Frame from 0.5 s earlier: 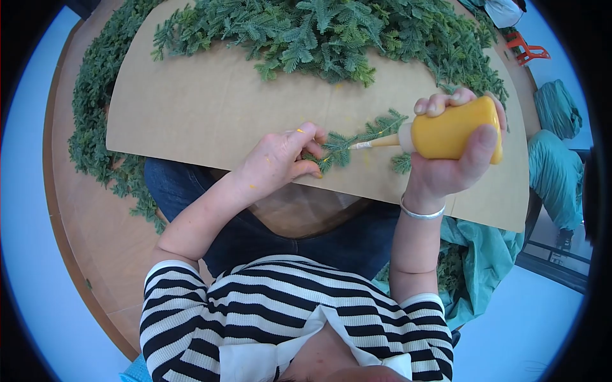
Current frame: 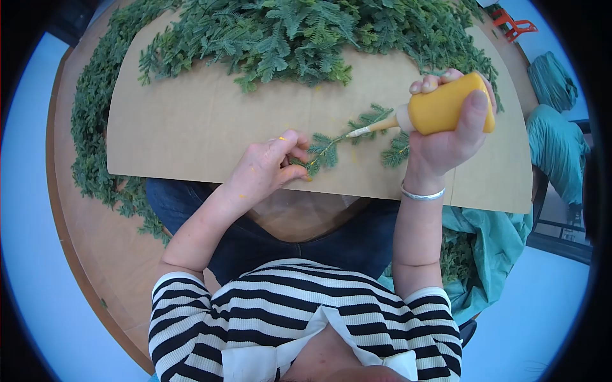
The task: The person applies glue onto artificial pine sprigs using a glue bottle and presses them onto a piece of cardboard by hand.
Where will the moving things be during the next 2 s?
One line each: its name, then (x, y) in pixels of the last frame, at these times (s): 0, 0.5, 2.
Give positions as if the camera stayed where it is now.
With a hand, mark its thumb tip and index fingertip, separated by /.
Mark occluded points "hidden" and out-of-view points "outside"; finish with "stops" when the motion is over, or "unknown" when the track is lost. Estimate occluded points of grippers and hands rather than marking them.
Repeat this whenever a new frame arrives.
yellow glue bottle: (444, 108) (475, 128) (525, 219)
artificial pine sprig: (319, 154) (323, 155) (361, 17)
left hand: (304, 172)/(302, 144) (301, 170)/(303, 146) (343, 1)/outside
right hand: (481, 96)/(477, 76) (505, 125)/(504, 102) (548, 249)/(550, 204)

